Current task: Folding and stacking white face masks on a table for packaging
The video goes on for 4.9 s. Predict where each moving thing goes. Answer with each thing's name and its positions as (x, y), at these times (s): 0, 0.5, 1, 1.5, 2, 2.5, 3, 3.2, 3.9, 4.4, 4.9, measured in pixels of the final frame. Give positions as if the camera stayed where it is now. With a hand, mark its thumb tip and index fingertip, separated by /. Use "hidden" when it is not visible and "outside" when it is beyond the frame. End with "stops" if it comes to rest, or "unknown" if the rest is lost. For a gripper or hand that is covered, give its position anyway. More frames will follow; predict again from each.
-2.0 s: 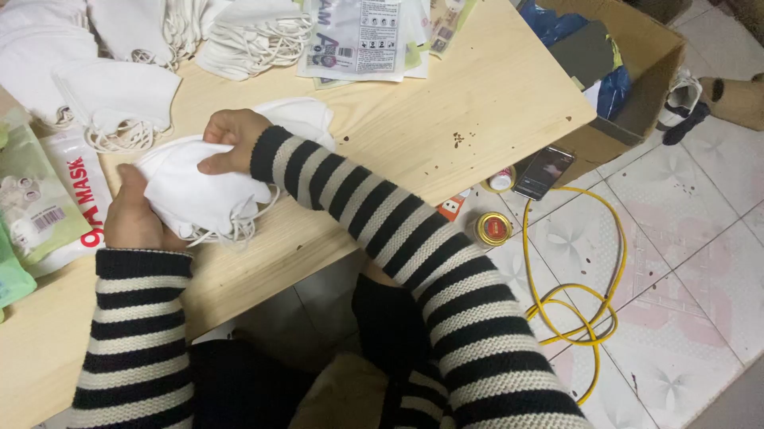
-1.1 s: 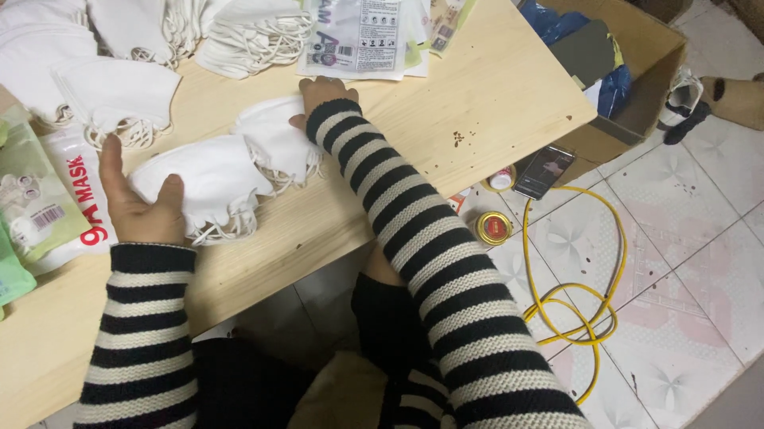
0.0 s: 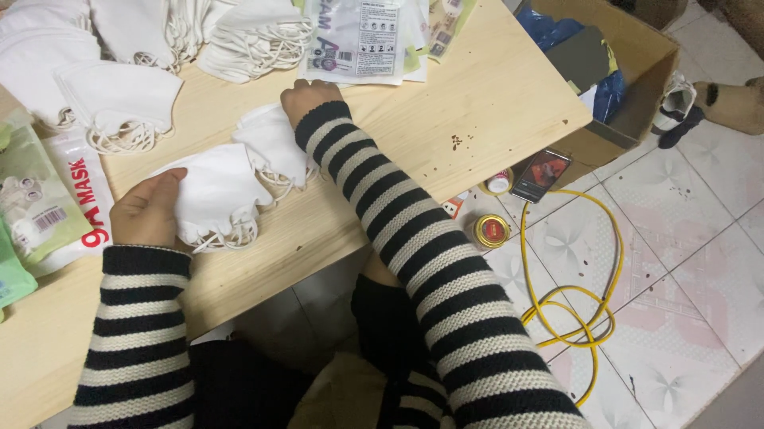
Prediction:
stack of white face masks: (215, 193) (207, 197) (206, 199) (160, 178) (130, 167) (106, 170) (138, 174) (164, 176) (216, 193) (219, 188) (210, 192)
white face mask: (272, 139) (230, 115) (202, 174) hidden hidden hidden hidden hidden hidden hidden hidden
white face mask: hidden hidden (245, 241) (202, 235) (194, 219) (200, 147) (271, 131) (275, 138) (275, 136) (264, 111) (267, 170)
left hand: (173, 175)/(180, 172) (122, 157)/(170, 173) (156, 170)/(164, 166) (110, 172)/(118, 159) (76, 175)/(94, 154) (48, 185)/(65, 161) (81, 177)/(96, 168) (115, 173)/(128, 169) (176, 175)/(183, 174) (162, 173)/(171, 173) (165, 164)/(176, 163)
right hand: (310, 112)/(301, 112) (241, 73)/(244, 74) (221, 125)/(229, 131) (227, 208)/(219, 187) (221, 215)/(201, 161) (228, 158)/(224, 143) (287, 169)/(273, 155) (281, 116)/(275, 118) (299, 125)/(291, 120) (273, 87)/(270, 79) (252, 143)/(248, 134)

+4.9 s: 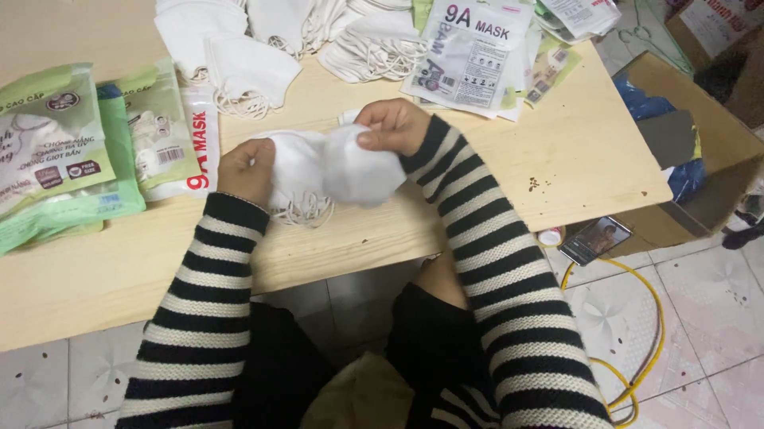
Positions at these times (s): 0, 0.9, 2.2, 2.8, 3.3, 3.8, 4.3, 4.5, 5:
stack of white face masks: (294, 173) (319, 185) (293, 176) (304, 176) stops
white face mask: (361, 167) (322, 175) hidden hidden hidden hidden hidden hidden hidden
white face mask: hidden hidden (367, 128) (307, 159) hidden hidden hidden hidden hidden
left hand: (266, 138)/(274, 140) (294, 156)/(299, 154) (255, 144)/(263, 147) (264, 139)/(276, 136) (273, 149)/(272, 137) (274, 149)/(272, 136) (275, 152)/(273, 141) stops
right hand: (356, 141)/(354, 132) (355, 115)/(353, 120) (391, 99)/(398, 102) (326, 131)/(335, 130) (366, 122)/(373, 111) (375, 143)/(398, 115) (375, 142)/(395, 118) (375, 141)/(391, 116) (394, 104)/(393, 103)

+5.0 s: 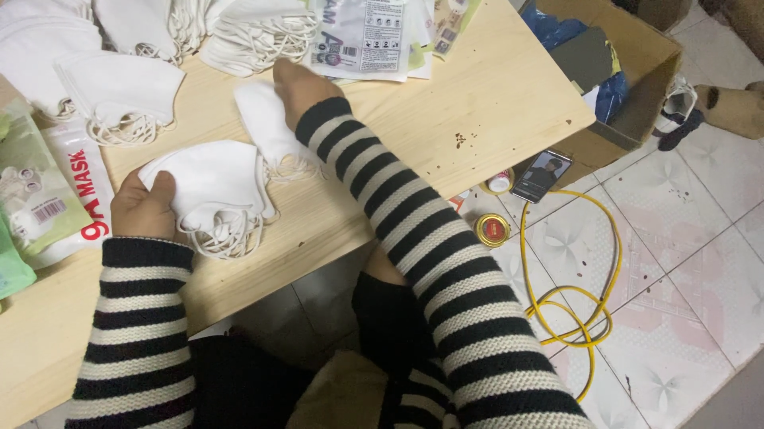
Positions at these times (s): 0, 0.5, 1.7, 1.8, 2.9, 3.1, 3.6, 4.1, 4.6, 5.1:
stack of white face masks: (212, 191) (217, 192) (226, 196) (226, 196) (213, 194) (214, 194) (210, 195) (214, 187) (210, 181) (232, 191)
white face mask: (265, 119) (212, 174) hidden hidden hidden hidden hidden hidden hidden hidden
white face mask: hidden hidden (269, 126) (269, 126) (206, 176) (210, 177) (228, 112) (211, 173) hidden hidden
left hand: (170, 172)/(166, 164) (161, 164)/(170, 156) (182, 177)/(187, 160) (188, 179)/(187, 158) (123, 149)/(160, 139) (150, 157)/(177, 165) (141, 158)/(166, 168) (178, 160)/(175, 143) (148, 159)/(158, 158) (181, 163)/(184, 154)
right hand: (289, 88)/(287, 88) (218, 144)/(222, 137) (285, 135)/(295, 99) (285, 134)/(294, 98) (205, 150)/(213, 141) (210, 151)/(217, 140) (244, 79)/(245, 69) (204, 125)/(208, 127) (294, 133)/(297, 89) (292, 119)/(294, 95)

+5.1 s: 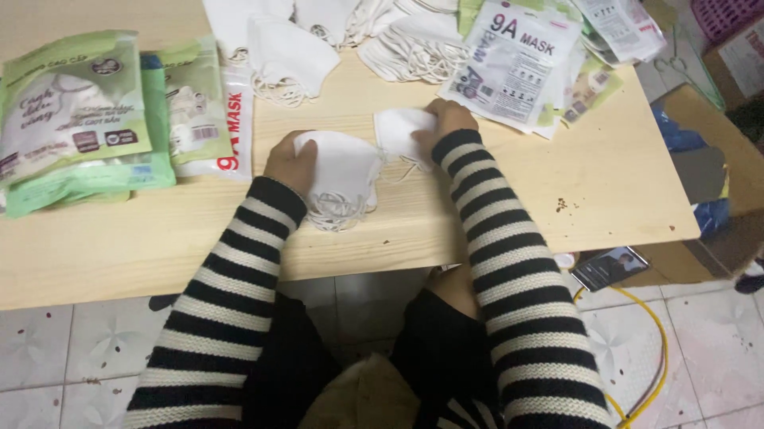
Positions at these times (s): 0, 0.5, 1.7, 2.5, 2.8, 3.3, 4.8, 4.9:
stack of white face masks: (340, 175) (312, 188) (343, 178) (375, 176) (423, 162) (462, 129) (561, 137) (561, 137)
bunch of white face masks: hidden hidden (400, 94) (266, 105) (288, 117) (332, 152) stops
white face mask: (402, 130) (367, 137) hidden hidden hidden hidden hidden hidden
left hand: (313, 137)/(317, 129) (308, 121)/(315, 129) (329, 140)/(332, 146) (235, 109)/(236, 101) (255, 116)/(261, 106) (300, 129)/(311, 134) (313, 126)/(322, 123) (312, 126)/(321, 122)
right hand: (417, 133)/(426, 114) (377, 127)/(382, 120) (423, 86)/(430, 84) (337, 184)/(353, 125) (371, 170)/(375, 122) (418, 132)/(438, 89) (357, 127)/(362, 126) (358, 126)/(363, 125)

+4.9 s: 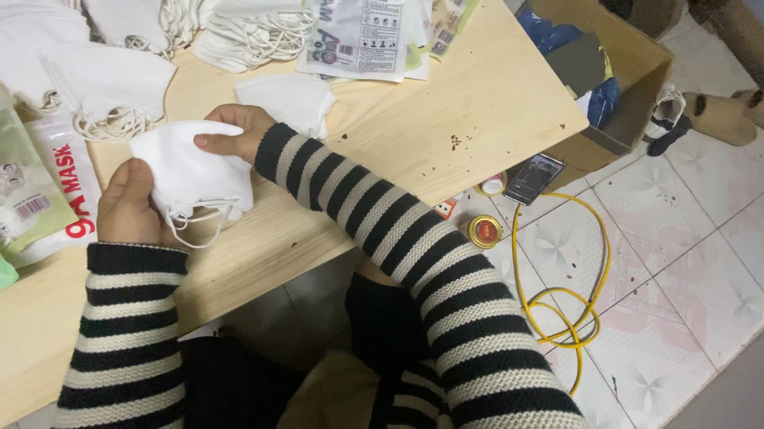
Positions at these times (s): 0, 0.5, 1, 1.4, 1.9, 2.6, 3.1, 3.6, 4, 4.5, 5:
bunch of white face masks: (191, 181) (194, 178) (189, 175) (191, 176) (189, 177) (182, 196) (198, 185) (210, 189) (219, 175) (234, 178) (215, 183)
white face mask: hidden hidden hidden hidden (255, 105) (185, 136) (193, 171) (196, 163) (205, 145) hidden hidden
white face mask: hidden hidden hidden hidden hidden hidden hidden hidden hidden (226, 79) (211, 176)
left hand: (142, 160)/(155, 150) (156, 159)/(164, 144) (147, 164)/(149, 148) (152, 166)/(153, 152) (149, 168)/(152, 156) (137, 166)/(136, 148) (148, 161)/(161, 147) (147, 157)/(172, 142) (194, 172)/(188, 155) (208, 172)/(201, 154) (160, 145)/(179, 138)
right hand: (195, 141)/(205, 137) (190, 150)/(203, 138) (275, 115)/(292, 65) (275, 123)/(297, 69) (277, 80)/(262, 73) (210, 95)/(219, 91) (205, 130)/(207, 127) (212, 117)/(214, 112) (233, 78)/(243, 75) (259, 54)/(262, 54) (216, 150)/(224, 145)

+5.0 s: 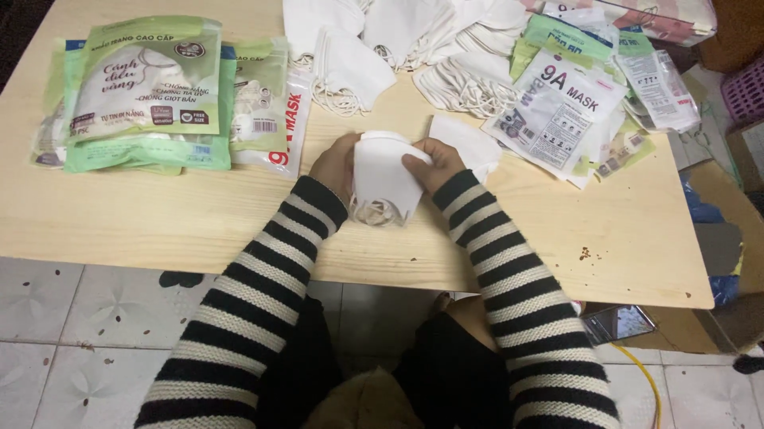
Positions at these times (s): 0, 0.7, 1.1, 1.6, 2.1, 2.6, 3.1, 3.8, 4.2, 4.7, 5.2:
white face mask: hidden (458, 137) (458, 126) (391, 169) hidden hidden hidden hidden hidden hidden hidden
white face mask: hidden hidden hidden hidden (458, 142) (466, 119) (384, 165) hidden hidden hidden hidden
white face mask: hidden hidden hidden hidden hidden hidden hidden (455, 141) (454, 141) (398, 165) (395, 176)
left hand: (375, 133)/(379, 133) (369, 156)/(365, 144) (358, 149)/(360, 139) (369, 150)/(361, 139) (370, 152)/(361, 142) (368, 150)/(353, 141) (375, 147)/(362, 137) (367, 153)/(363, 111) (365, 156)/(381, 149) (370, 117)/(373, 148) (384, 155)/(386, 153)
right hand: (403, 157)/(409, 156) (456, 160)/(488, 128) (465, 129)/(484, 120) (442, 130)/(449, 123) (453, 158)/(494, 120) (481, 118)/(491, 110) (390, 163)/(402, 150) (456, 156)/(488, 120) (485, 130)/(484, 126) (428, 142)/(429, 136) (452, 137)/(464, 124)

